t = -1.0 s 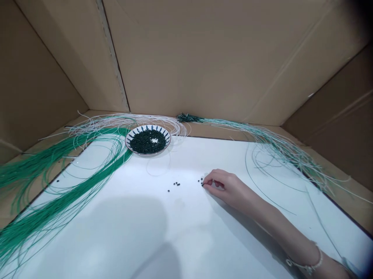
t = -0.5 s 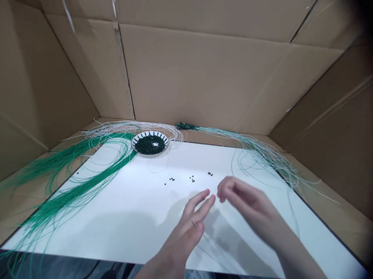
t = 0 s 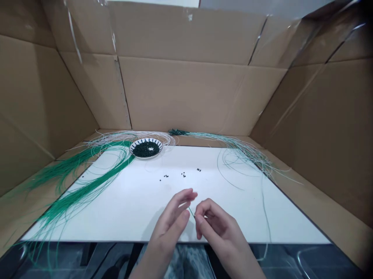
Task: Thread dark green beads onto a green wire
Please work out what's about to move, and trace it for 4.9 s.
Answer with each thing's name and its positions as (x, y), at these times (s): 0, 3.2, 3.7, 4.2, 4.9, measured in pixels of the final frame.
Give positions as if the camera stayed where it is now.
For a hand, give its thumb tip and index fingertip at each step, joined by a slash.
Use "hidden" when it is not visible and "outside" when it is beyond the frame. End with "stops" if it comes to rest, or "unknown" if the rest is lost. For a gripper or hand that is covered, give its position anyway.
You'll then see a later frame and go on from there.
thin pale green wire: (192, 212) (184, 222) (186, 221) (199, 216) (196, 216)
dark green bead: (160, 181) (160, 181) (160, 181) (160, 181) (172, 189)
left hand: (188, 207)/(192, 193) (184, 220)/(183, 225) (182, 219)/(184, 224) (160, 190)/(163, 188) (170, 174)/(168, 175)

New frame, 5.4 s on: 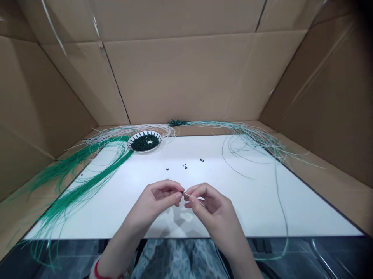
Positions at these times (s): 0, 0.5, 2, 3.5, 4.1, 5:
thin pale green wire: (191, 197) (176, 201) (168, 200) (170, 204) stops
dark green bead: (183, 193) (168, 196) (155, 193) (157, 198) (157, 201) (161, 204)
left hand: (185, 194)/(184, 194) (172, 197)/(171, 197) (160, 189)/(163, 201) (164, 196)/(160, 203) (166, 200)/(162, 207) (169, 206)/(167, 209)
right hand: (187, 194)/(189, 203) (172, 200)/(176, 209) (164, 201)/(162, 208) (167, 204)/(163, 208) (168, 209)/(161, 215) (172, 208)/(161, 211)

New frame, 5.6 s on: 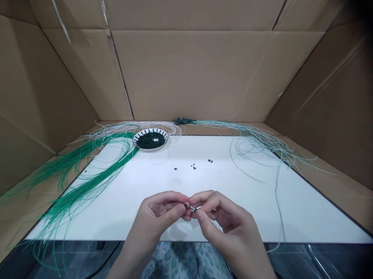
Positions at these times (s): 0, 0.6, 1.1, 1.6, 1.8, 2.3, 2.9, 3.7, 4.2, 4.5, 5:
thin pale green wire: (199, 209) (196, 212) (195, 214) (193, 218) (193, 219) (196, 218) (195, 212) (194, 218) (194, 218) (191, 217) (192, 209)
dark green bead: (195, 210) (191, 212) (191, 213) (190, 218) (191, 219) (192, 216) (190, 210) (189, 216) (188, 216) (188, 215) (189, 209)
dark green bead: (187, 206) (185, 208) (187, 210) (186, 213) (187, 215) (187, 213) (184, 206) (185, 213) (185, 213) (185, 214) (188, 209)
left hand: (191, 205)/(188, 200) (188, 207)/(187, 203) (190, 208)/(190, 204) (188, 212)/(190, 212) (188, 214)/(191, 213) (189, 214)/(190, 211) (186, 204)/(184, 202) (187, 212)/(188, 210) (188, 212)/(187, 212) (185, 214)/(190, 212) (189, 207)/(190, 211)
right hand: (193, 212)/(199, 222) (191, 215)/(195, 225) (191, 217)/(197, 227) (191, 221)/(197, 232) (192, 222)/(199, 233) (192, 219)/(198, 229) (190, 212)/(195, 220) (189, 219)/(195, 227) (193, 220)/(195, 225) (191, 217)/(194, 224) (189, 208)/(189, 216)

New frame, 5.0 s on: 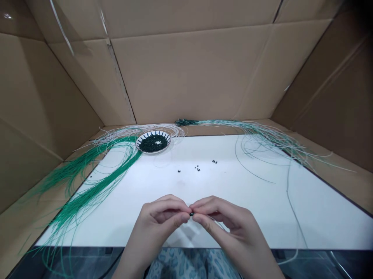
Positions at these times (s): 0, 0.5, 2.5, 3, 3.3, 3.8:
thin pale green wire: (195, 215) (204, 215) (201, 185) (193, 190) (190, 191) (188, 190)
dark green bead: (192, 214) hidden hidden (209, 202) (206, 202) hidden
dark green bead: (191, 214) hidden hidden (210, 203) (207, 203) hidden
pair of dark green beads: (179, 171) (179, 171) hidden (183, 185) (180, 183) (176, 187)
left hand: (192, 212)/(193, 217) (200, 210)/(202, 220) (178, 183)/(179, 187) (189, 189)/(186, 190) (187, 187)/(185, 188) (184, 190)/(181, 188)
right hand: (192, 213)/(192, 222) (204, 215)/(204, 223) (201, 184)/(200, 194) (190, 190)/(196, 197) (187, 195)/(193, 198) (190, 187)/(190, 199)

